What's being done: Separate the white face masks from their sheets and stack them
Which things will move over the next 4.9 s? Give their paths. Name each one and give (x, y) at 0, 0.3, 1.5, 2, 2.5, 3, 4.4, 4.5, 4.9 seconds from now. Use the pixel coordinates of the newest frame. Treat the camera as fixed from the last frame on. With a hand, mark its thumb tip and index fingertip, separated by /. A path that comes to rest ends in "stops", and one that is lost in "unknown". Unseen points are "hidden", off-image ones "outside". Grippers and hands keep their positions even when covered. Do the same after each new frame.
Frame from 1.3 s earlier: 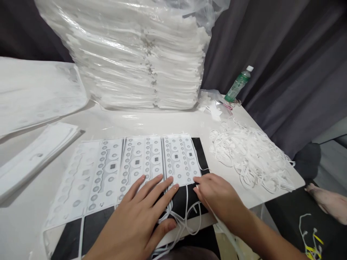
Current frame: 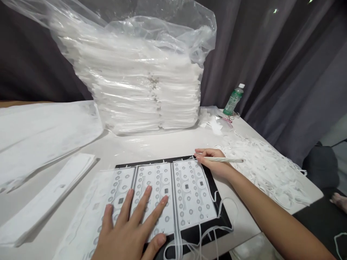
white craft knife: (218, 159) (219, 159) (205, 162) (205, 162) (207, 168) (191, 169) (175, 174) (173, 181) (180, 210)
printed white mask sheet: (146, 200) (146, 200) (146, 200) (146, 200) (146, 200) (146, 200) (139, 221) (138, 236) (138, 236)
left hand: (159, 229)/(166, 200) (158, 229)/(166, 201) (163, 228)/(169, 198) (164, 229)/(169, 200) (166, 236)/(171, 203) (170, 240)/(172, 205) (138, 246)/(141, 208) (138, 246)/(141, 208) (143, 258)/(145, 214)
right hand: (197, 157)/(202, 162) (197, 158)/(201, 163) (183, 161)/(186, 165) (184, 162)/(185, 166) (184, 159)/(187, 164) (170, 169)/(172, 174) (151, 175)/(153, 181) (150, 178)/(152, 185) (164, 183)/(160, 186)

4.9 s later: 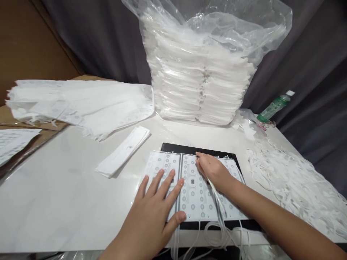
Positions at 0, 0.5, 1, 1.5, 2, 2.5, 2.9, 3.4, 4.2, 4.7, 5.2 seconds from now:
white craft knife: (213, 188) (203, 162) (201, 164) (203, 157) (194, 161) (184, 196) (205, 180) (198, 203) (235, 183) (215, 203) (205, 238)
left hand: (184, 211)/(186, 181) (189, 213)/(188, 181) (189, 211)/(189, 180) (196, 222)/(192, 183) (175, 199)/(171, 177) (158, 211)/(162, 181) (160, 213)/(163, 181) (161, 214)/(163, 181) (158, 215)/(162, 181) (158, 213)/(166, 191) (159, 213)/(165, 192)
right hand: (200, 163)/(195, 165) (180, 157)/(183, 162) (177, 159)/(178, 165) (178, 151)/(182, 157) (169, 158)/(171, 164) (171, 166)/(169, 175) (172, 173)/(176, 180) (167, 191)/(173, 201) (213, 165)/(215, 173) (186, 189)/(188, 201) (194, 187)/(189, 193)

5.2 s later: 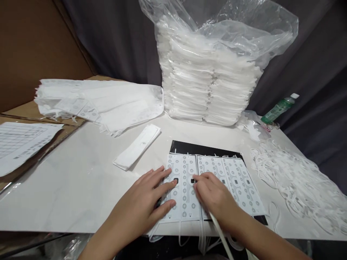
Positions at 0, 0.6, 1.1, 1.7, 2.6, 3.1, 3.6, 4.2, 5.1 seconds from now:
white craft knife: (216, 225) (248, 197) (247, 204) (247, 201) (241, 223) (264, 197) (262, 200) (262, 198) (258, 199)
left hand: (172, 202)/(177, 184) (171, 200)/(176, 181) (188, 177)/(190, 182) (190, 175)/(190, 180) (202, 214)/(205, 182) (200, 210)/(208, 183) (207, 172)/(209, 178) (204, 173)/(206, 180) (215, 197)/(217, 167)
right hand: (204, 180)/(199, 186) (216, 182)/(219, 191) (215, 184)/(217, 192) (216, 181)/(218, 190) (223, 181)/(218, 183) (230, 180)/(231, 187) (231, 180)/(232, 189) (230, 180)/(231, 188) (227, 182)/(228, 186)

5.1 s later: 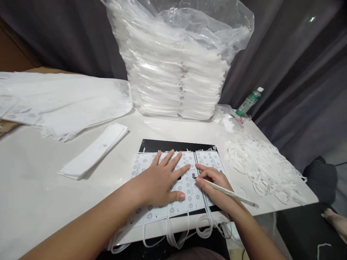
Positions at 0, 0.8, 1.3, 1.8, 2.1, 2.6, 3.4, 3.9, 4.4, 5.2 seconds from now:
white craft knife: (226, 191) (242, 185) (241, 187) (236, 199) (257, 184) (253, 184) (239, 196) (239, 194) (218, 177) (187, 151)
printed white mask sheet: (178, 184) (178, 184) (178, 184) (178, 184) (178, 184) (178, 184) (174, 179) (175, 185) (177, 190) (178, 192)
right hand: (198, 179)/(199, 183) (215, 172)/(217, 180) (214, 173)/(216, 180) (221, 169)/(217, 167) (229, 168)/(232, 175) (225, 171)/(227, 178) (224, 166)/(217, 164) (236, 169)/(231, 172) unknown

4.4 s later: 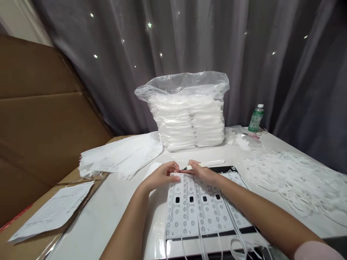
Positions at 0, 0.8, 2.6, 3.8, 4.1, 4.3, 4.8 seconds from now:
white craft knife: (242, 191) (208, 171) (213, 164) (213, 166) (211, 170) (210, 169) (207, 168)
printed white mask sheet: (207, 204) (208, 206) (217, 200) (220, 200) stops
white mask piece: hidden (176, 210) (96, 202) (204, 162) (202, 161) (202, 161) (201, 168)
left hand: (182, 180)/(178, 174) (182, 182)/(178, 173) (45, 184)/(43, 183) (201, 172)/(196, 181) (199, 167)/(199, 175) (206, 180)/(199, 182) (198, 170)/(192, 177)

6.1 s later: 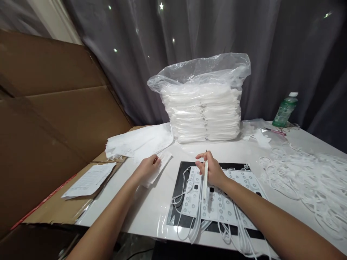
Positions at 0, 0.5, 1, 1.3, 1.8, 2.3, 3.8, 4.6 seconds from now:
white craft knife: (205, 176) (206, 175) (216, 159) (219, 156) (217, 154) (216, 156) (219, 165) (217, 166)
printed white mask sheet: (223, 196) (223, 196) (223, 196) (223, 196) (223, 196) (223, 196) (227, 193) (217, 185)
white mask piece: (156, 169) (155, 169) (167, 174) hidden hidden hidden hidden hidden
white mask piece: (193, 191) (193, 191) (193, 191) (193, 191) (190, 192) (190, 193) (159, 166) (167, 179)
small stack of white mask pieces: (156, 172) (155, 171) (167, 177) stops
left hand: (162, 160)/(158, 163) (166, 164)/(156, 168) (174, 167)/(166, 166) (195, 169)/(193, 162) (195, 169)/(188, 172) (195, 169)/(190, 171) (171, 150)/(169, 148) (192, 161)/(190, 152)
right hand: (197, 162)/(204, 161) (198, 161)/(204, 160) (204, 152)/(206, 158) (207, 147)/(207, 156) (204, 150)/(205, 157) (202, 155)/(209, 162) (204, 155)/(207, 159) (199, 160)/(207, 157)

